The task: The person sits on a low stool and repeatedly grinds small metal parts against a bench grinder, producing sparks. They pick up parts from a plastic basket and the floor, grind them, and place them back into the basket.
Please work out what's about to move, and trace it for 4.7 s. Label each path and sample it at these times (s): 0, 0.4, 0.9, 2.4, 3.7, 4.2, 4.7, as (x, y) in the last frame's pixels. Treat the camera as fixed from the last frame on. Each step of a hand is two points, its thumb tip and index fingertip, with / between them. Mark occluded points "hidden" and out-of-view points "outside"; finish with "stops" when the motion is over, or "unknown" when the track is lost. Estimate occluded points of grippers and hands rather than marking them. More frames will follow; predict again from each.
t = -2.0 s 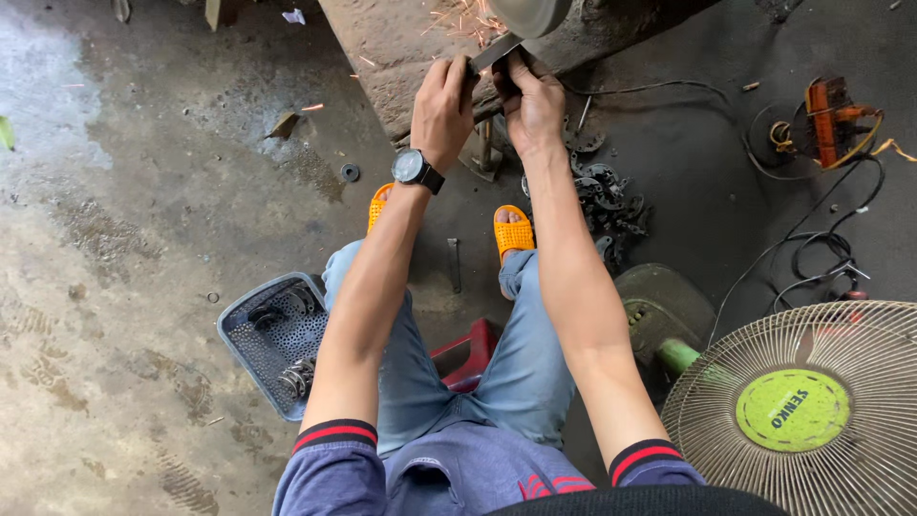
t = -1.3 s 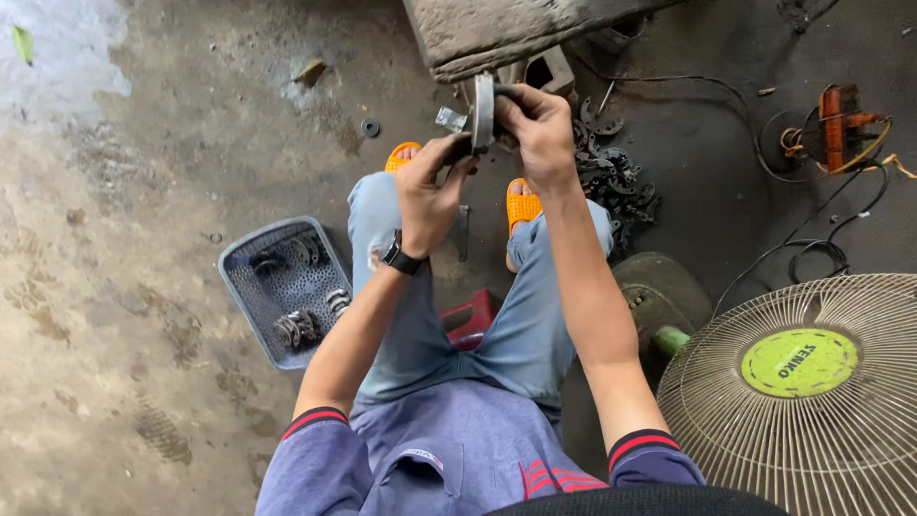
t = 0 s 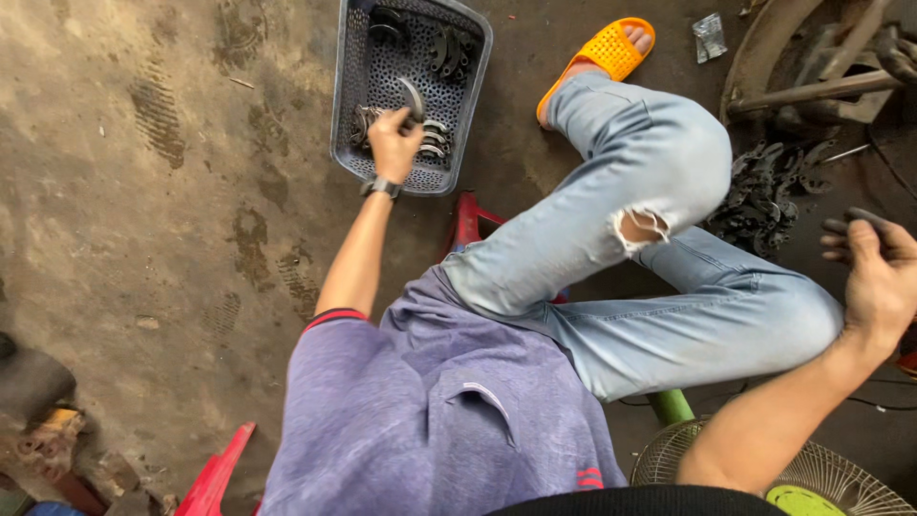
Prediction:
dark curved metal brake shoe: hidden hidden hidden (695, 246) outside outside hidden
left hand: (419, 123)/(420, 114) (463, 87)/(463, 76) (448, 71)/(453, 61) (881, 227)/(901, 201) outside outside (897, 221)/outside
right hand: (858, 221)/(851, 214) (841, 218)/(839, 214) (850, 209)/(846, 205) (692, 226)/(686, 231) outside outside (807, 263)/(819, 274)

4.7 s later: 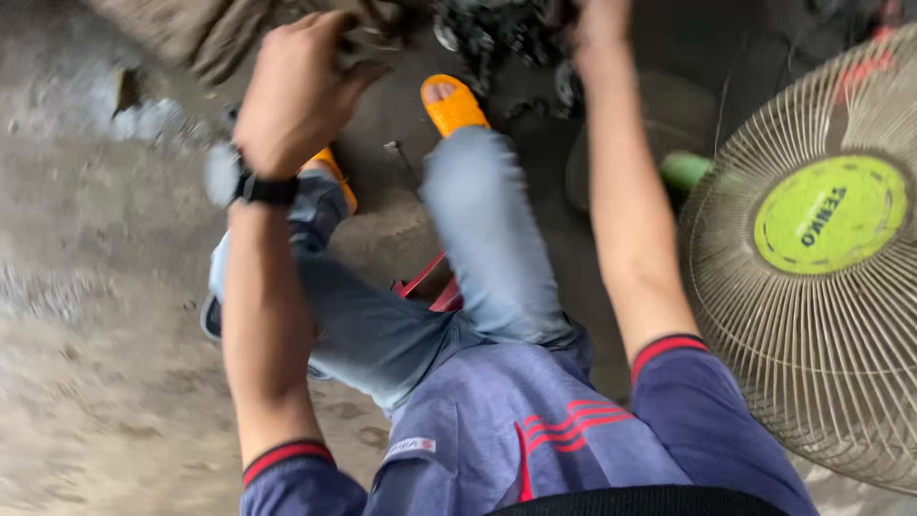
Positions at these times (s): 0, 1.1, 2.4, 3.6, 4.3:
curved metal brake shoe: hidden (565, 84) outside outside outside
left hand: (381, 74)/(363, 41) (403, 73)/(388, 25) outside outside outside
right hand: outside (516, 69)/(532, 67) outside outside outside

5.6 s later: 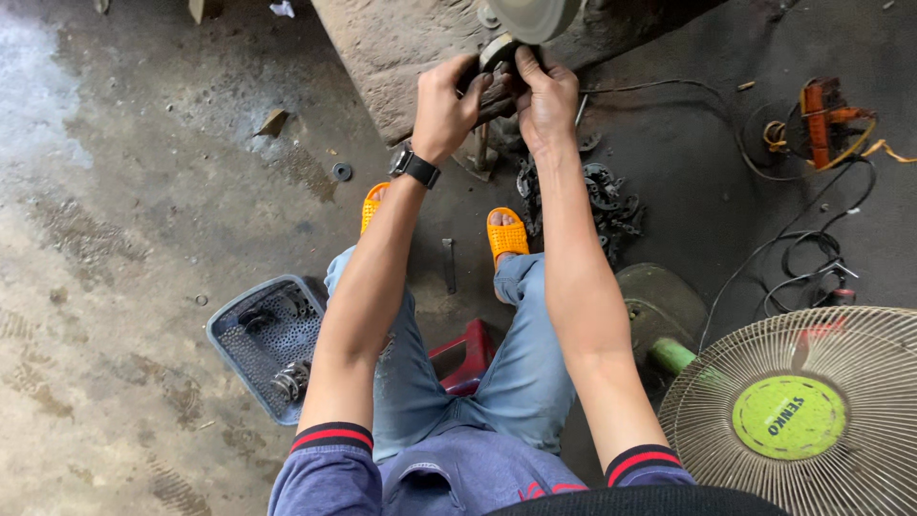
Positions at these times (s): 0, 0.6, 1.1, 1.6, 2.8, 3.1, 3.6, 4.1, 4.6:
curved metal brake shoe: (497, 50) (496, 46) (491, 43) (489, 40) (486, 42) (480, 41) (469, 42) (484, 45) (488, 44)
left hand: (490, 77)/(486, 61) (486, 69)/(485, 47) (481, 68)/(481, 57) (480, 62)/(480, 45) (473, 78)/(466, 85) (463, 76)/(458, 82) (448, 77)/(456, 76) (463, 80)/(470, 77) (469, 75)/(471, 64)
right hand: (518, 49)/(521, 46) (515, 42)/(512, 38) (513, 40)/(508, 44) (513, 39)/(511, 40) (501, 43)/(498, 40) (494, 41)/(489, 46) (481, 46)/(479, 36) (498, 48)/(494, 49) (504, 46)/(501, 50)

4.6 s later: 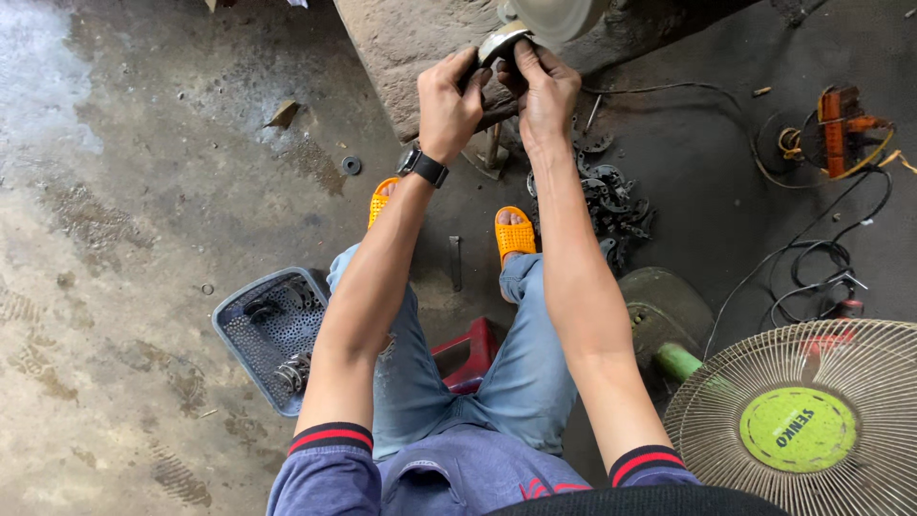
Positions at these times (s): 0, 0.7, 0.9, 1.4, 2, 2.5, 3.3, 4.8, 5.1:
curved metal brake shoe: (502, 40) (496, 40) (476, 44) (495, 39) (497, 40) (501, 43) (500, 38) (549, 50) (523, 45)
left hand: (482, 72)/(484, 60) (481, 63)/(479, 46) (453, 77)/(455, 51) (475, 73)/(478, 63) (482, 69)/(484, 59) (478, 76)/(484, 68) (484, 66)/(483, 61) (540, 47)/(543, 35) (517, 59)/(512, 47)
right hand: (517, 43)/(514, 47) (517, 43)/(512, 45) (487, 52)/(483, 45) (508, 43)/(502, 47) (515, 42)/(512, 39) (516, 48)/(509, 51) (520, 40)/(516, 43) (578, 38)/(580, 26) (549, 37)/(548, 33)

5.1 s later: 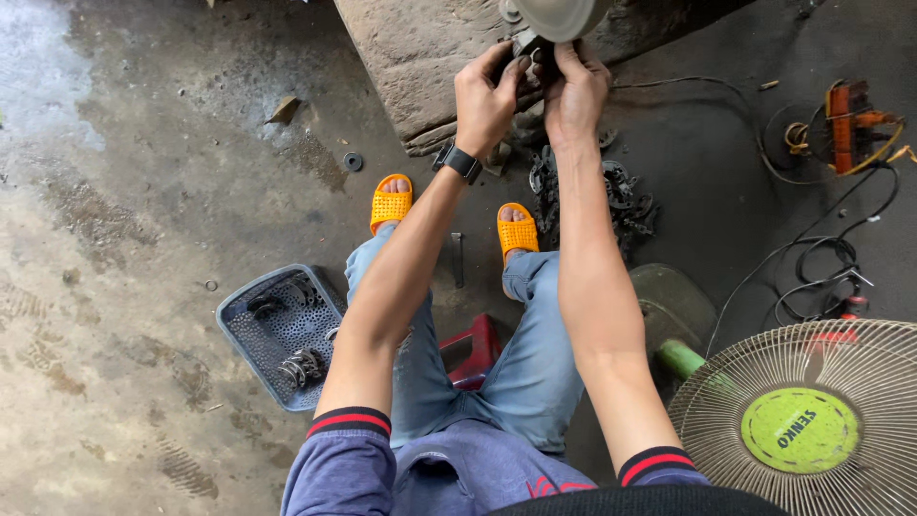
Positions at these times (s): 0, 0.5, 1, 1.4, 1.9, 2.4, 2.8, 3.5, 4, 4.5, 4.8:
curved metal brake shoe: (530, 44) (534, 46) (538, 47) (537, 47) (525, 46) (500, 44) (526, 44) (523, 39) (522, 36) (509, 45) (510, 41)
left hand: (524, 60)/(519, 47) (528, 63)/(525, 43) (534, 61)/(531, 45) (531, 56)/(527, 49) (517, 70)/(516, 55) (475, 73)/(475, 48) (512, 64)/(517, 55) (518, 56)/(520, 39) (513, 50)/(517, 33) (487, 77)/(489, 55) (495, 69)/(487, 83)
right hand: (557, 37)/(556, 32) (562, 39)/(562, 40) (570, 40)/(569, 36) (566, 39)/(564, 35) (547, 41)/(549, 26) (513, 49)/(512, 44) (552, 45)/(549, 45) (552, 41)/(551, 41) (551, 42)/(553, 38) (520, 51)/(518, 48) (527, 39)/(525, 38)

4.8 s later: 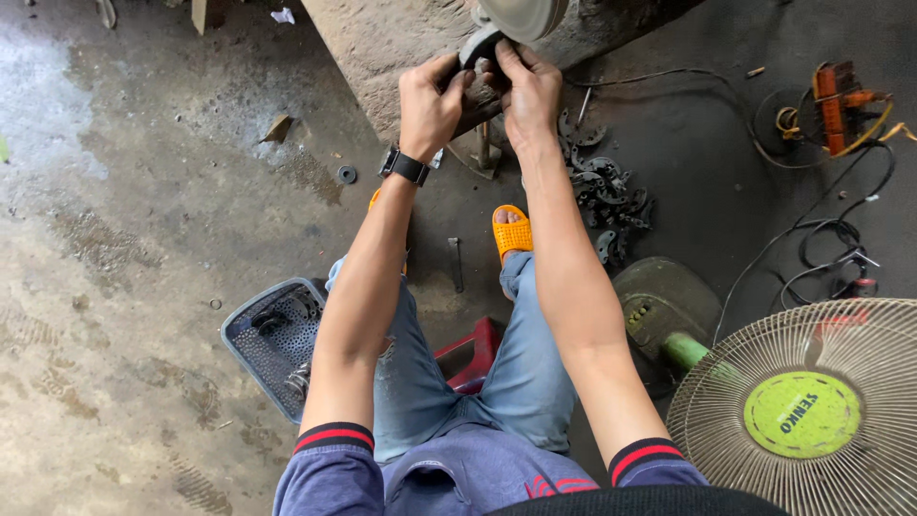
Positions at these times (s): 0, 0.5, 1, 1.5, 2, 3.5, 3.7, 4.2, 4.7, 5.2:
curved metal brake shoe: (480, 44) (480, 39) (473, 40) (483, 47) (477, 41) (497, 87) (501, 86) (486, 67) (478, 45) (479, 42)
left hand: (466, 73)/(459, 87) (471, 64)/(469, 64) (459, 71)/(459, 65) (470, 80)/(464, 86) (463, 74)/(460, 80) (512, 130)/(487, 107) (509, 129)/(488, 113) (460, 93)/(461, 74) (462, 78)/(464, 65) (466, 70)/(464, 69)
right hand: (497, 42)/(495, 41) (504, 39)/(505, 38) (492, 40)/(488, 40) (503, 48)/(504, 47) (495, 44)/(493, 41) (501, 77)/(493, 81) (510, 78)/(506, 72) (498, 76)/(503, 66) (492, 48)/(491, 43) (500, 41)/(499, 46)

